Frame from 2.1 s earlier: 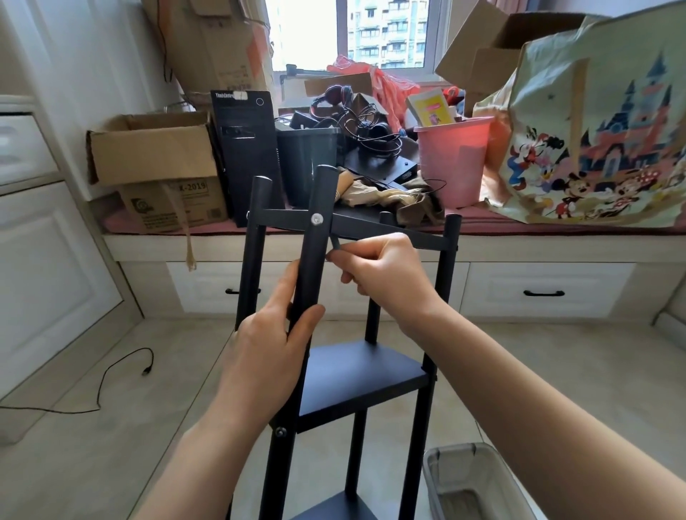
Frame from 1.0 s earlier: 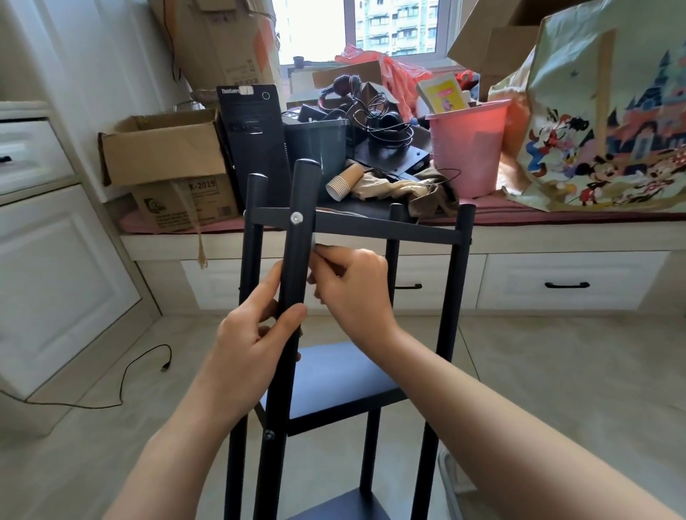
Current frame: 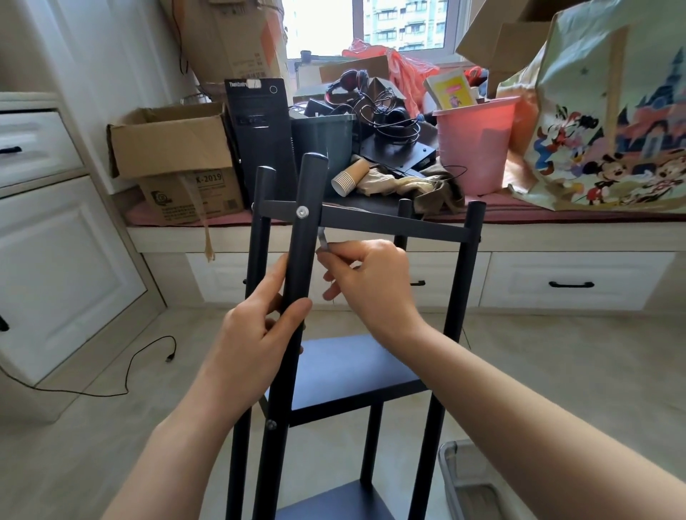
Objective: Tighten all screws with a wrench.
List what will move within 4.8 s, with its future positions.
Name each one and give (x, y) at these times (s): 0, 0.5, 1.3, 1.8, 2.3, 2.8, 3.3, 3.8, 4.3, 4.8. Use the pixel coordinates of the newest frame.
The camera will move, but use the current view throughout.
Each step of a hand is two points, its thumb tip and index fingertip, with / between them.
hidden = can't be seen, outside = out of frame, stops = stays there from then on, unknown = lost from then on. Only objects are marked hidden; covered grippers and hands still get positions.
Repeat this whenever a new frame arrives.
black three-tier shelf rack: (343, 375) (340, 377) (337, 376) (314, 381) (297, 384) (293, 393) (314, 397) (358, 416) (398, 409) (400, 413)
small silver wrench: (323, 240) (370, 261) (434, 289) (422, 296) (381, 312) (366, 314) (363, 292) (369, 277) (364, 255) (391, 257)
left hand: (306, 298)/(297, 239) (306, 297)/(298, 241) (291, 315)/(269, 244) (244, 314)/(219, 253) (195, 325)/(166, 277) (188, 338)/(162, 294) (199, 341)/(172, 305) (388, 364)/(380, 343) (377, 335)/(388, 352) (351, 327)/(362, 337)
right hand: (323, 251)/(316, 253) (308, 241)/(300, 245) (432, 301)/(428, 305) (419, 309)/(414, 313) (384, 328)/(376, 334) (369, 329)/(364, 331) (368, 311)/(362, 315) (367, 299)/(365, 303) (366, 276)/(357, 280) (389, 282)/(380, 289)

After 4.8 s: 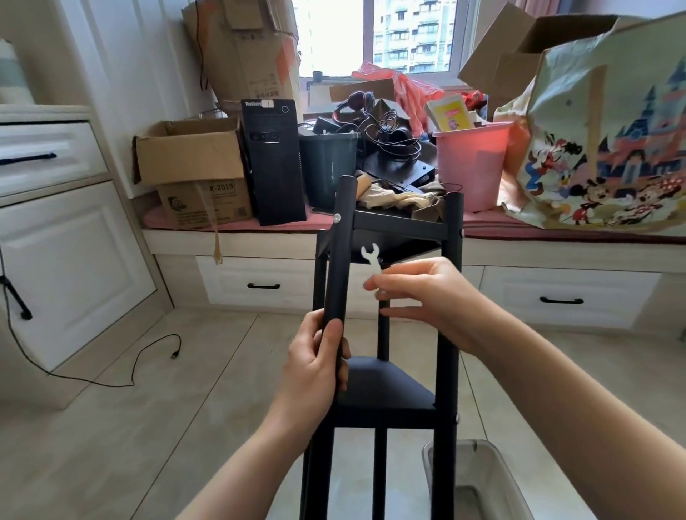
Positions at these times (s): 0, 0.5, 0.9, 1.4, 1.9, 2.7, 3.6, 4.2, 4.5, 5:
black three-tier shelf rack: (375, 391) (385, 394) (385, 394) (386, 397) (388, 396) (400, 403) (390, 398) stops
small silver wrench: (373, 261) (372, 252) (373, 248) (367, 250) (369, 246) (374, 247) (385, 245) (377, 244) (376, 242) (386, 249)
left hand: (338, 317)/(347, 328) (348, 323)/(354, 327) (350, 326)/(353, 320) (352, 331)/(353, 318) (355, 331)/(355, 322) (362, 336)/(368, 327) (355, 332)/(360, 317) (358, 335)/(364, 322) (360, 333)/(366, 323) (355, 333)/(360, 321)
right hand: (370, 281)/(363, 287) (382, 268)/(366, 273) (374, 259)/(367, 267) (372, 254)/(367, 266) (374, 252)/(371, 269) (368, 248)/(362, 260) (391, 254)/(384, 269) (375, 254)/(366, 260) (374, 248)/(365, 257) (388, 260)/(380, 271)

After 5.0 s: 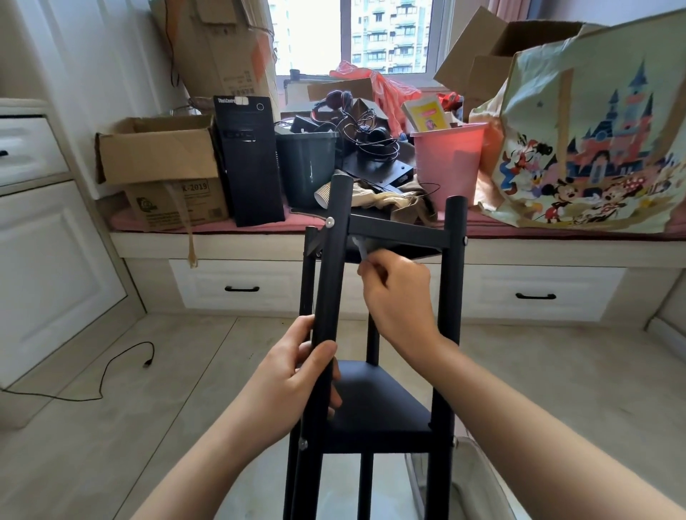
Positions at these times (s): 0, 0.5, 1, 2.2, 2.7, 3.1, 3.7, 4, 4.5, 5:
black three-tier shelf rack: (370, 405) (372, 408) (372, 410) (365, 405) (348, 396) (334, 385) (333, 396) (331, 395) (332, 389) (334, 390)
small silver wrench: (362, 250) (362, 245) (353, 246) (440, 274) (420, 255) (389, 243) (328, 255) (317, 252) (324, 254) (330, 256)
left hand: (332, 338)/(336, 326) (332, 343)/(339, 330) (331, 343)/(339, 331) (333, 352)/(327, 327) (311, 337)/(312, 310) (285, 332)/(283, 306) (303, 324)/(312, 323) (300, 321)/(321, 339) (302, 325)/(318, 345) (299, 326)/(316, 346)
right hand: (365, 261)/(357, 273) (363, 250)/(357, 268) (348, 250)/(338, 259) (431, 291)/(421, 299) (408, 273)/(402, 276) (380, 266)/(371, 270) (325, 281)/(318, 282) (317, 277)/(307, 281) (330, 289)/(323, 301) (324, 264)/(319, 277)

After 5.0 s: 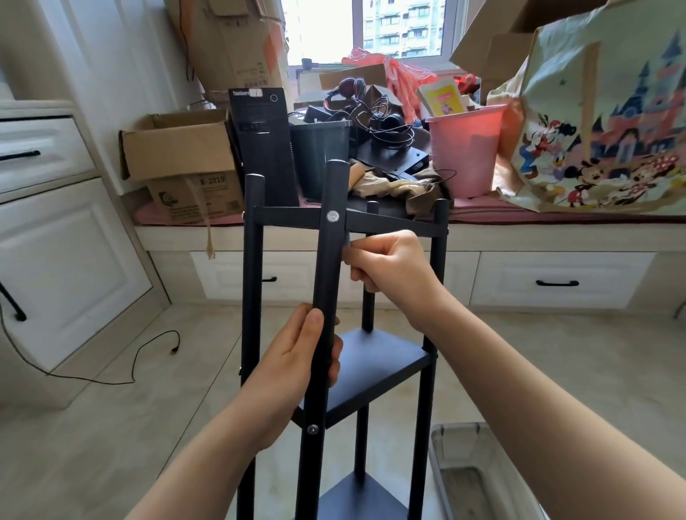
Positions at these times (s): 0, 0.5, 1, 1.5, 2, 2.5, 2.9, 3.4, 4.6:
black three-tier shelf rack: (354, 370) (351, 370) (344, 373) (338, 371) (343, 372) (345, 371) (343, 371) (336, 368) (347, 367)
small silver wrench: (347, 241) (342, 240) (336, 239) (329, 238) (335, 241) (335, 238) (335, 232) (334, 243) (337, 237)
left hand: (319, 309)/(336, 329) (312, 309)/(334, 328) (311, 305)/(333, 325) (299, 298)/(322, 322) (298, 299)/(320, 323) (301, 299)/(323, 325) (304, 298)/(324, 324) (293, 295)/(315, 322) (295, 297)/(316, 322)
right hand: (342, 249)/(337, 262) (340, 245)/(334, 263) (331, 242)/(323, 260) (330, 253)/(321, 274) (340, 253)/(329, 257) (336, 242)/(327, 259) (327, 236)/(318, 246) (332, 258)/(333, 281) (341, 241)/(337, 258)

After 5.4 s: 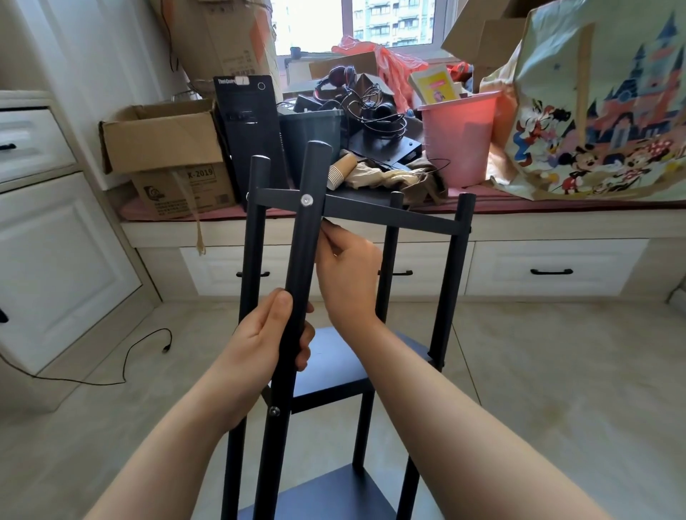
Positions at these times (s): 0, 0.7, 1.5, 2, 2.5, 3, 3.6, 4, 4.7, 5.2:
black three-tier shelf rack: (334, 365) (336, 361) (342, 362) (316, 352) (314, 355) (310, 360) (302, 371) (311, 374) (327, 372) (355, 382)
small silver wrench: (325, 221) (356, 260) (434, 276) (412, 278) (395, 279) (381, 283) (344, 271) (336, 264) (345, 231) (347, 229)
left hand: (287, 290)/(312, 315) (283, 287)/(307, 315) (301, 321)/(299, 303) (243, 309)/(231, 290) (227, 321)/(226, 306) (223, 331)/(221, 317) (203, 339)/(199, 335) (307, 340)/(299, 313) (338, 320)/(343, 315) (334, 309)/(345, 307)
right hand: (317, 225)/(307, 233) (358, 272)/(353, 279) (425, 290)/(423, 291) (405, 295)/(405, 296) (393, 295)/(393, 302) (380, 298)/(378, 299) (346, 291)/(337, 290) (340, 282)/(328, 279) (346, 255)/(334, 262) (348, 253)/(336, 259)

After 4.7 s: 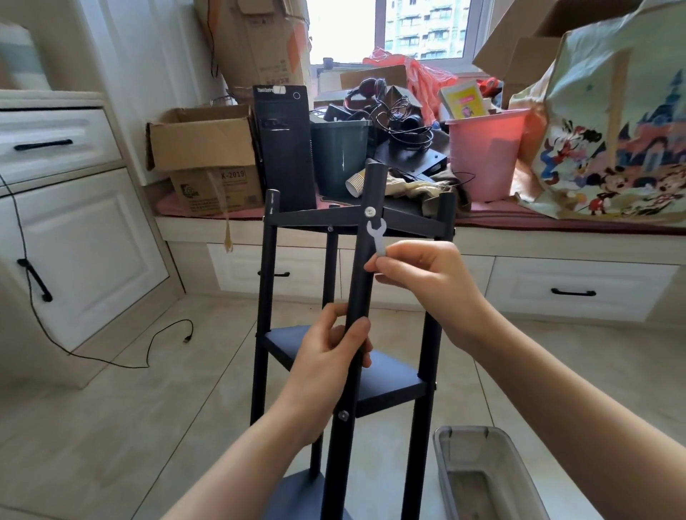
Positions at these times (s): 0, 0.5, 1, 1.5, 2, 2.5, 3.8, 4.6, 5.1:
black three-tier shelf rack: (352, 367) (378, 378) (380, 380) (379, 380) (378, 379) (376, 378) (388, 383) stops
small silver wrench: (378, 238) (380, 236) (386, 262) (376, 241) (373, 234) (364, 235) (390, 236) hidden hidden
left hand: (364, 320)/(368, 316) (362, 309)/(372, 308) (359, 310)/(368, 311) (355, 306)/(363, 315) (354, 306)/(365, 312) (351, 305)/(359, 315) (366, 313)/(369, 319) (364, 310)/(368, 323) (365, 307)/(369, 320)
right hand: (376, 260)/(366, 266) (378, 258)/(368, 263) (387, 278)/(380, 288) (374, 257)/(369, 262) (374, 242)/(367, 248) (362, 244)/(354, 257) (392, 243)/(391, 266) (367, 241)/(357, 254) (376, 244)/(367, 255)

